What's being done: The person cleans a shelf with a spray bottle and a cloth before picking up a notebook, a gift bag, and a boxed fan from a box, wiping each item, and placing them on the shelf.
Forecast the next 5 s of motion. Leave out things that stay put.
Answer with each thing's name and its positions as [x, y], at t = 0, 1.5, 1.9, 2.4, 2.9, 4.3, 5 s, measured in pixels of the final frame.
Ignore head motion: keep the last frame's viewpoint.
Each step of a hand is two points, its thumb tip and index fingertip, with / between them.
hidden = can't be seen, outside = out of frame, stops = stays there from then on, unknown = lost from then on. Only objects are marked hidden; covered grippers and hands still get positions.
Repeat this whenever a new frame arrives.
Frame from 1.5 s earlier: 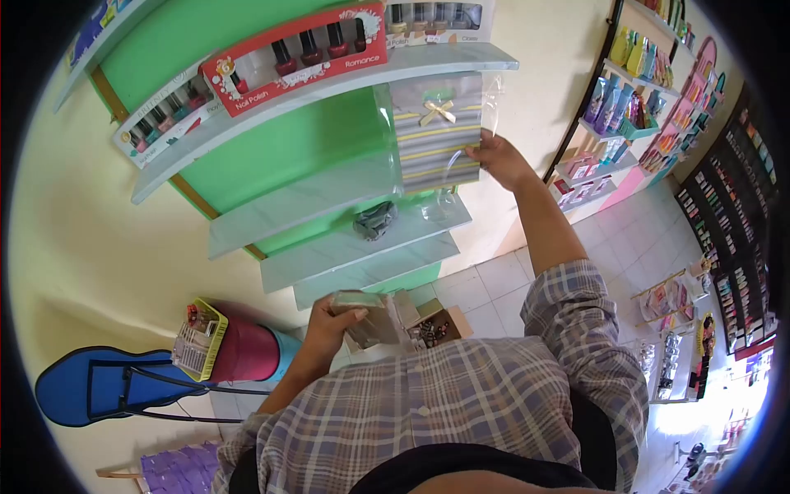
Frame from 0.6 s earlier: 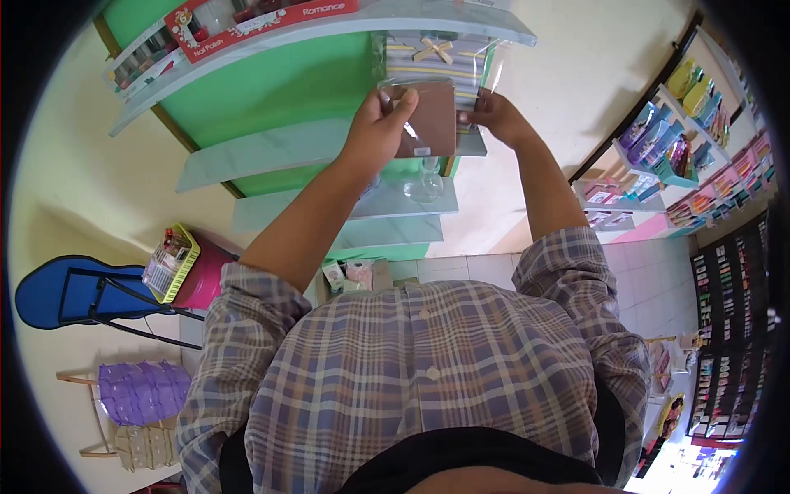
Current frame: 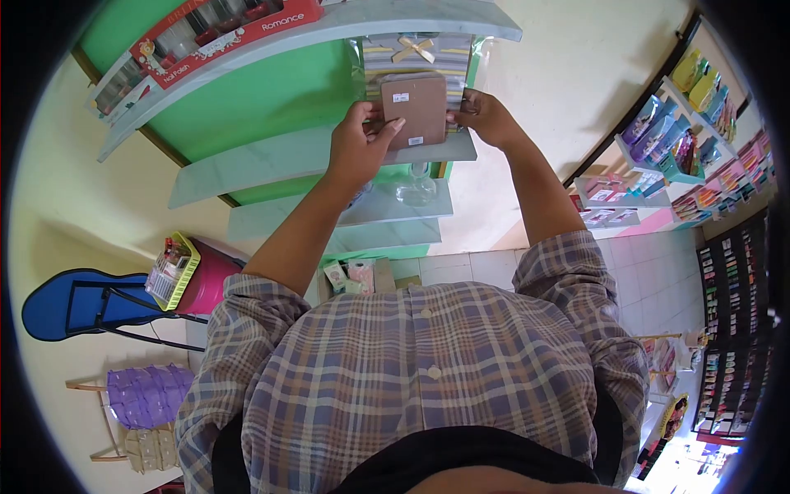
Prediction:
striped gift bag: [416, 79] [418, 84] [420, 85] [421, 86] [416, 104] stops
left hand: [402, 124]/[383, 110] [374, 115]/[367, 99] [374, 118]/[372, 109] [375, 116]/[367, 104] [366, 111]/[351, 95] [401, 151]/[386, 126] [388, 234]/[373, 223]
right hand: [446, 115]/[443, 96] [432, 143]/[450, 122] [434, 146]/[449, 130] [440, 145]/[450, 131] [470, 124]/[473, 112] [442, 146]/[455, 130] [421, 144]/[443, 137]

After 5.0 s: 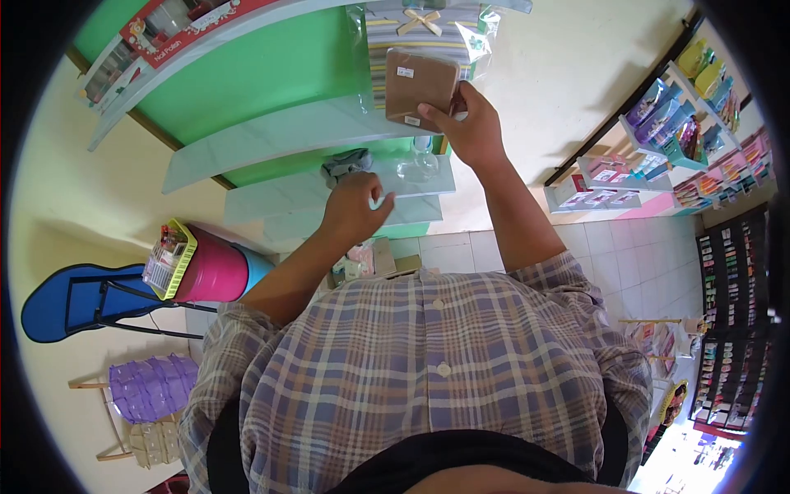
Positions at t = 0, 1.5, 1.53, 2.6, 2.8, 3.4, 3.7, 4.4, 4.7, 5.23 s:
brown wrapped notebook: [420, 90] [373, 207] [372, 208] [338, 217] [338, 226] [363, 224] [358, 239] [352, 232] [347, 212] [331, 211]
gray cloth: [347, 167] [382, 261] [374, 259] [235, 206] [306, 241] [351, 265] [316, 219] [337, 228] [335, 258] [328, 257]
left hand: [391, 203]/[376, 193] [357, 272]/[385, 253] [351, 266]/[378, 245] [248, 227]/[234, 200] [303, 246]/[305, 226] [343, 276]/[363, 270] [304, 234]/[316, 212] [338, 251]/[337, 235] [332, 265]/[337, 253] [325, 229]/[346, 226]
right hand: [424, 110]/[445, 105] [424, 185]/[363, 189] [421, 185]/[361, 189] [372, 180]/[326, 180] [347, 208]/[317, 213] [365, 219]/[360, 223] [366, 218]/[345, 214] [358, 194]/[314, 208] [377, 186]/[328, 194] [306, 258]/[330, 195]

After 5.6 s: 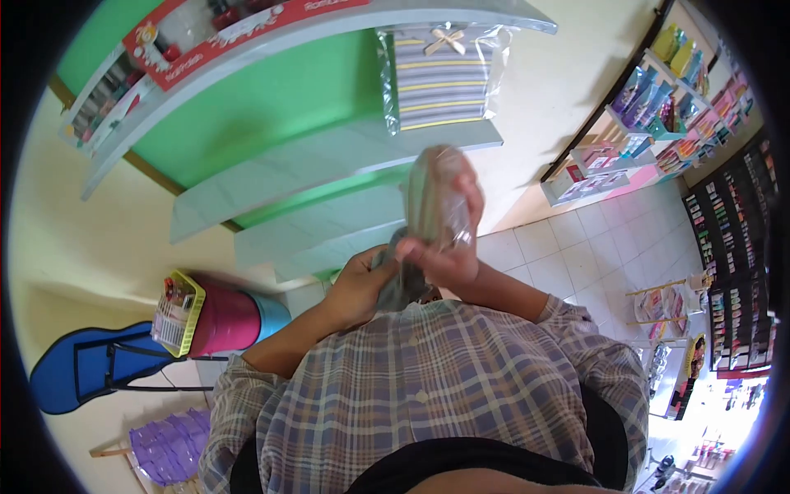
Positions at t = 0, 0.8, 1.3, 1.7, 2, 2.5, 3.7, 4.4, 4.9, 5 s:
brown wrapped notebook: [438, 198] [382, 122] [375, 120] [379, 118] [391, 116] [370, 118] [387, 112] [456, 103] stops
gray cloth: [400, 278] [363, 149] [362, 163] [365, 158] [374, 155] [356, 160] [374, 152] [367, 268] [363, 325] [364, 339]
left hand: [397, 258]/[406, 245] [369, 139]/[343, 126] [365, 163]/[346, 143] [370, 155]/[353, 136] [377, 150]/[353, 132] [365, 153]/[326, 143] [379, 148]/[345, 141] [374, 264]/[357, 246] [369, 316]/[359, 313] [365, 330]/[355, 328]
right hand: [389, 258]/[452, 186] [411, 139]/[431, 85] [405, 140]/[412, 110] [411, 143]/[421, 113] [420, 140]/[429, 111] [414, 131]/[425, 116] [417, 146]/[427, 136] [451, 167]/[455, 143] [455, 156]/[461, 131] [447, 156]/[452, 129]

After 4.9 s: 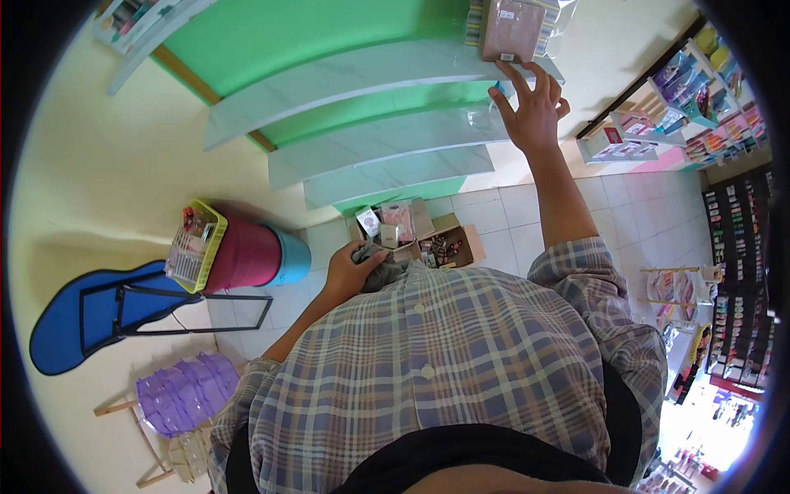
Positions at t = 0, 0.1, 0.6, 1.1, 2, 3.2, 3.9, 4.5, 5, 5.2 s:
gray cloth: [378, 266] [377, 280] [410, 328] [338, 372] [390, 257] [374, 259] [388, 292] [329, 297] [353, 281] [368, 270]
pink bunny gift bag: [396, 220] [396, 220] [396, 220] [396, 220] [399, 215] [421, 226] [436, 236] [348, 229] [377, 179] [390, 167]
cream wrapped notebook: [389, 235] [389, 235] [389, 235] [389, 235] [390, 230] [388, 234] [410, 250] [319, 255] [341, 232] [355, 219]
left hand: [385, 256]/[374, 252] [379, 270]/[368, 268] [396, 317]/[396, 322] [337, 359]/[332, 357] [394, 241]/[380, 236] [376, 236]/[380, 240] [400, 259]/[403, 257] [326, 254]/[337, 252] [337, 236]/[345, 232] [349, 225]/[356, 220]
right hand: [491, 92]/[499, 66] [482, 90]/[489, 63] [487, 134]/[495, 108] [495, 340]/[498, 347] [410, 233]/[418, 222] [438, 233]/[436, 222] [447, 281]/[443, 249] [395, 252]/[391, 227] [419, 201]/[417, 180] [432, 191]/[420, 163]

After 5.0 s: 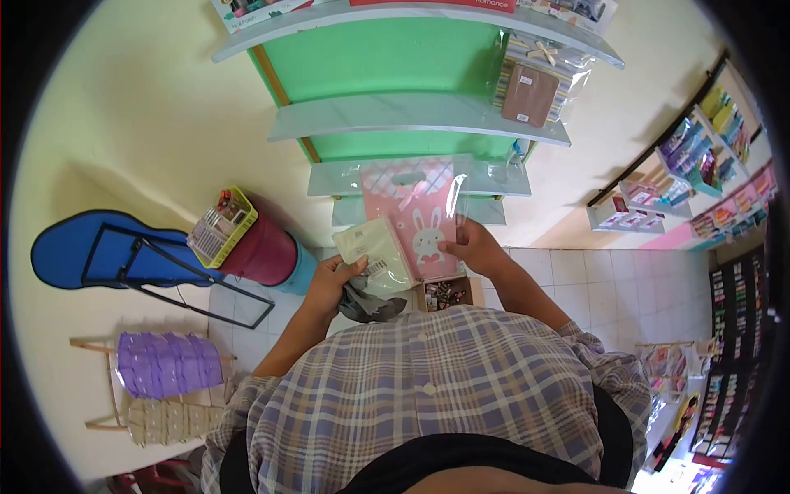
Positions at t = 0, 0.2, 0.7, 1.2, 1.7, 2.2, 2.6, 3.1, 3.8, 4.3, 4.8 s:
gray cloth: [368, 304] [384, 297] [310, 244] [282, 240] [284, 249] [288, 248] [274, 221] [276, 197] [296, 163] [282, 184] [268, 184]
pink bunny gift bag: [412, 220] [425, 212] [336, 116] [304, 89] [314, 80] [313, 81] [310, 81] [316, 84] stops
cream wrapped notebook: [374, 257] [391, 248] [287, 193] [256, 192] [256, 200] [259, 200] [257, 175] [278, 155] [305, 178] [308, 180] [321, 168]
left hand: [363, 261]/[369, 260] [376, 254]/[382, 251] [294, 209]/[302, 206] [273, 207]/[282, 204] [279, 216]/[288, 216] [284, 216]/[293, 215] [271, 186]/[280, 185] [282, 157]/[290, 160] [307, 156]/[302, 145] [290, 152]/[293, 146] [274, 176]/[270, 168]
right hand: [439, 247]/[440, 228] [452, 240]/[445, 213] [377, 141]/[376, 117] [337, 99]/[344, 81] [345, 91]/[354, 73] [345, 91]/[355, 73] [341, 90]/[352, 77] [333, 133]/[355, 109] [305, 202]/[315, 177] [323, 208]/[328, 173] [353, 189]/[321, 153]

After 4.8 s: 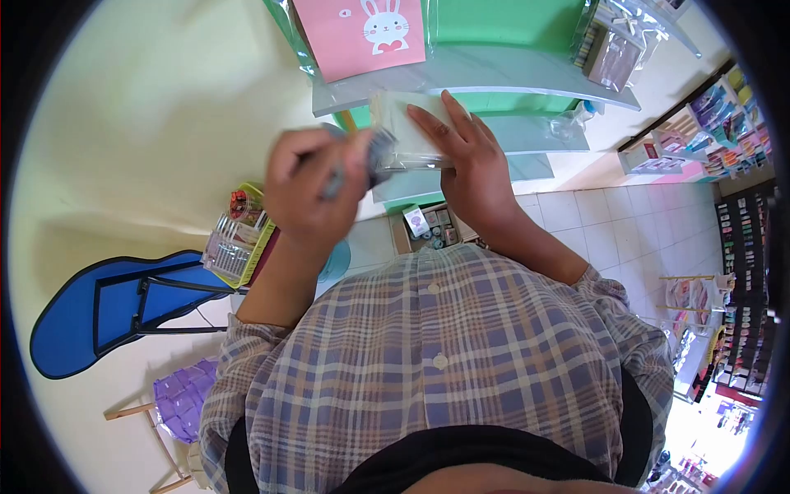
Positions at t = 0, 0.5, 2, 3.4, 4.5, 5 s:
gray cloth: [358, 158] [361, 186] [372, 196] [404, 161] [373, 147] [433, 186]
cream wrapped notebook: [413, 130] [410, 155] [433, 169] [434, 157] [433, 168] [457, 197]
left hand: [364, 146]/[359, 132] [398, 187]/[404, 175] [343, 136]/[360, 131] [423, 166]/[408, 145] [379, 133]/[369, 109] [439, 183]/[438, 167]
right hand: [450, 155]/[413, 108] [449, 163]/[402, 141] [437, 193]/[427, 173] [471, 145]/[413, 151] [475, 146]/[421, 157] [456, 166]/[422, 174]

